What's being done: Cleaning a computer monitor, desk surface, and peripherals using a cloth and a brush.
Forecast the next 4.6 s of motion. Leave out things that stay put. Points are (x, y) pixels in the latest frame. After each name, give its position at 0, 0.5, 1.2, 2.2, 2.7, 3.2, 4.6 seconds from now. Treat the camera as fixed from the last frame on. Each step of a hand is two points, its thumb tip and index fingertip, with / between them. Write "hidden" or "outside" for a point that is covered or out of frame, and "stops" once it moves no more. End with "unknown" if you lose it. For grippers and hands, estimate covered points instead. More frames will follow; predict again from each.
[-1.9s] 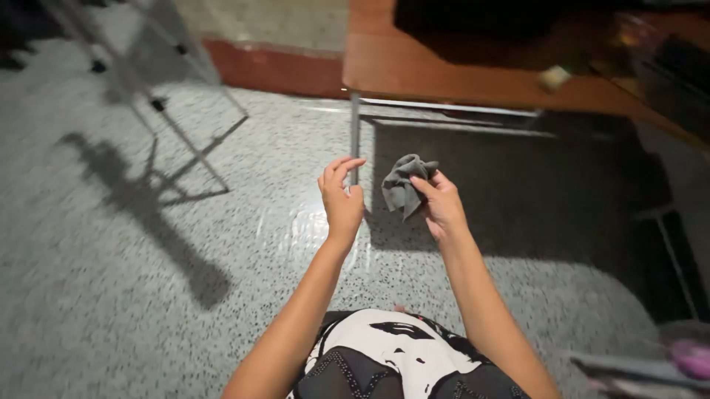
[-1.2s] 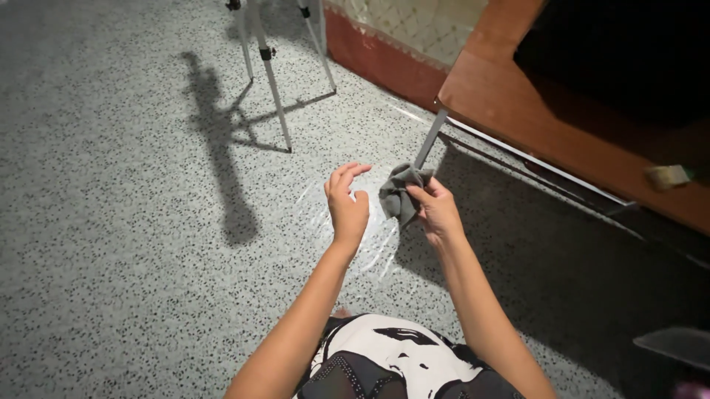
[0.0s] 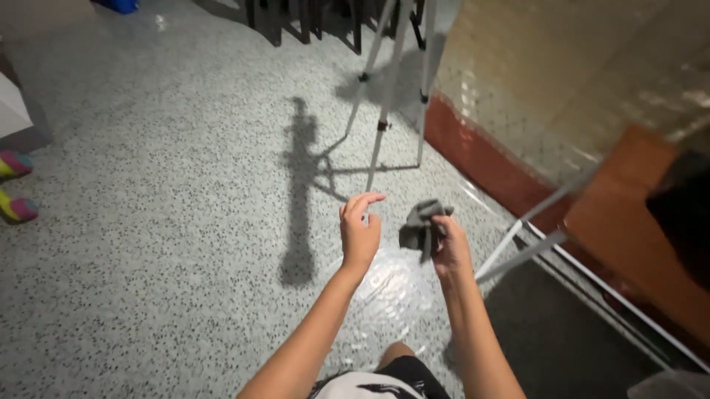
grey cleaning cloth: (420, 227) (391, 145) (381, 58) outside hidden hidden hidden
pale green telescope on tripod: (397, 67) (397, 67) (397, 67) (397, 67) outside outside outside
left hand: (371, 217)/(382, 199) (345, 129)/(353, 111) (356, 36)/(364, 23) outside outside outside (532, 5)/outside
right hand: (437, 218)/(433, 211) (401, 135)/(391, 129) (384, 35)/(384, 35) outside outside outside (525, 1)/outside

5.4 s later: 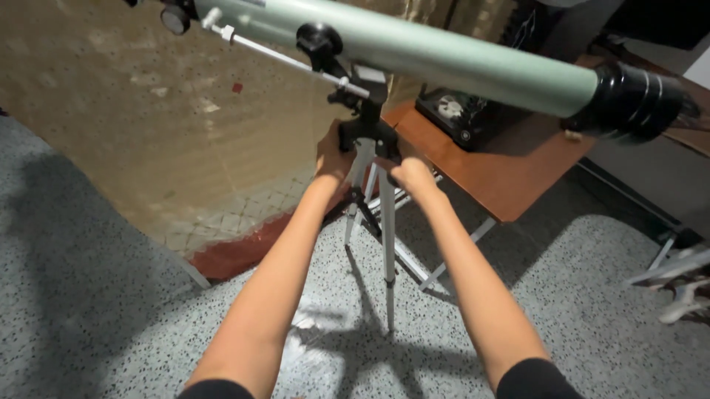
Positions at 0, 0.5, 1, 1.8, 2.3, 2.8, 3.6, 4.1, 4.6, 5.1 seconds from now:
pale green telescope on tripod: (368, 130) (365, 129) (366, 136) (352, 138) stops
left hand: (353, 146)/(343, 121) (347, 155)/(339, 136) (346, 164)/(341, 139) (342, 178)/(317, 147) (345, 196)/(298, 148) (318, 358)/(248, 314) outside unknown
right hand: (375, 160)/(392, 141) (374, 180)/(389, 160) (376, 187)/(390, 163) (366, 201)/(404, 171) (365, 253)/(407, 201) outside/(392, 393) unknown

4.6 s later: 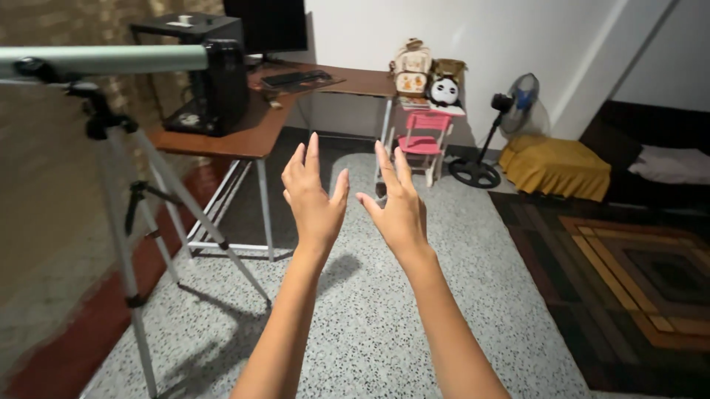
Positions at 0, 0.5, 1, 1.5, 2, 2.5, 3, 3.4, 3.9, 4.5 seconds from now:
grey cleaning cloth: (380, 190) (452, 176) (460, 155) (418, 129) (395, 92) (387, 66) (366, 56) (343, 44) (319, 41) (285, 48)
left hand: (347, 174)/(314, 136) (427, 163)/(408, 127) (441, 143)/(422, 112) (388, 111)/(366, 87) (378, 82)/(362, 63) (375, 59)/(362, 45) (354, 52)/(343, 40) (336, 41)/(326, 29) (313, 36)/(304, 27) (277, 50)/(270, 44)
right hand: (358, 199)/(382, 143) (432, 183)/(458, 136) (443, 163)/(462, 120) (403, 136)/(416, 99) (385, 99)/(392, 68) (381, 71)/(383, 46) (359, 61)/(361, 40) (339, 48)/(339, 30) (316, 43)/(311, 27) (284, 51)/(277, 39)

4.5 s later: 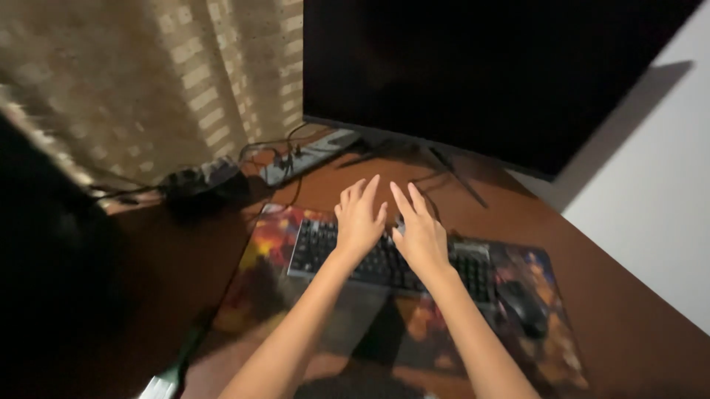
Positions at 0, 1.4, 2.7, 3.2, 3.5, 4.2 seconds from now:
grey cleaning cloth: (401, 227) (386, 171) stops
left hand: (384, 207)/(375, 176) (380, 147)/(370, 125) (386, 147)/(370, 117) (384, 140)/(373, 128) (376, 138)/(366, 127) (376, 140)/(368, 130)
right hand: (396, 229)/(394, 184) (380, 180)/(380, 153) (381, 180)/(383, 152) (383, 177)/(383, 152) (383, 180)/(383, 155) (383, 173)/(377, 153)

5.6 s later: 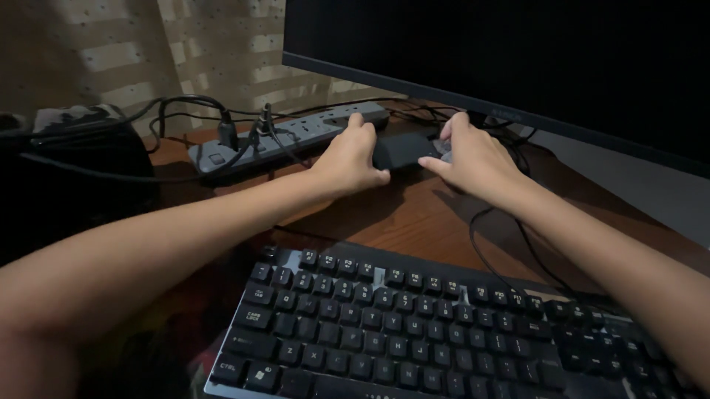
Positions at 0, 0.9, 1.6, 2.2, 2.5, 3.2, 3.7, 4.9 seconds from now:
grey cleaning cloth: (443, 149) (418, 146) (395, 157) (409, 163) (421, 155) (409, 159) (445, 195) (432, 174)
black power adapter brick: (399, 151) (392, 162) (371, 165) (381, 183) (384, 184) (379, 183) (401, 177) (398, 183)
left hand: (388, 177)/(369, 146) (387, 188)/(374, 147) (385, 181)/(372, 144) (382, 195)/(363, 161) (382, 197)/(363, 161) (382, 193)/(361, 156) (397, 192)/(372, 150) (388, 196)/(368, 156)
right hand: (424, 163)/(450, 132) (408, 140)/(426, 128) (385, 165)/(391, 151) (403, 166)/(408, 156) (412, 158)/(411, 155) (413, 146)/(411, 151) (450, 168)/(449, 173) (420, 157)/(435, 153)

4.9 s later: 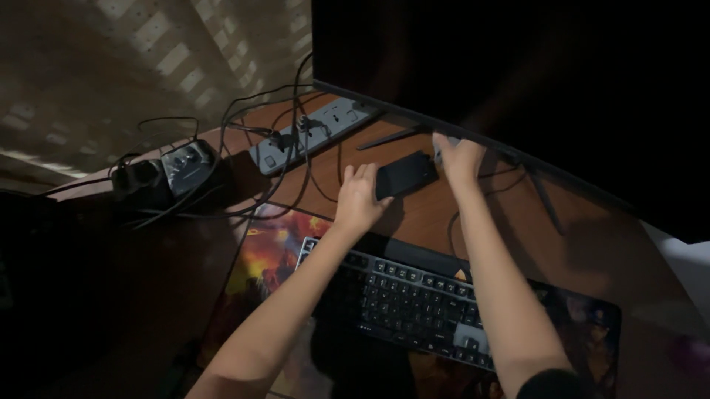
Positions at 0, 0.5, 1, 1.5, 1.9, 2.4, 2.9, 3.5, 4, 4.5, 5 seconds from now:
grey cleaning cloth: (446, 147) (428, 167) (383, 188) (328, 159) (354, 189) (430, 208) (419, 207) (422, 171) (413, 169) (405, 162) (420, 194)
black power adapter brick: (404, 176) (400, 179) (415, 174) (415, 174) (415, 174) (415, 174) (412, 174) (405, 140) (399, 134) (396, 124) (408, 126)
left hand: (388, 201)/(378, 166) (390, 206)/(379, 169) (311, 188)/(298, 181) (333, 187)/(337, 174) (307, 154)/(307, 145) (349, 205)/(310, 172) (387, 202)/(377, 175) (395, 166)/(383, 124) (392, 158)/(377, 120) (393, 137)/(385, 114) (391, 143)/(391, 115)
right hand: (438, 131)/(456, 123) (418, 163)/(435, 148) (374, 181)/(378, 170) (314, 154)/(324, 144) (346, 189)/(347, 176) (419, 190)/(429, 194) (416, 185)/(418, 189) (423, 146)/(421, 146) (412, 147)/(417, 138) (399, 143)/(411, 127) (418, 173)/(426, 161)

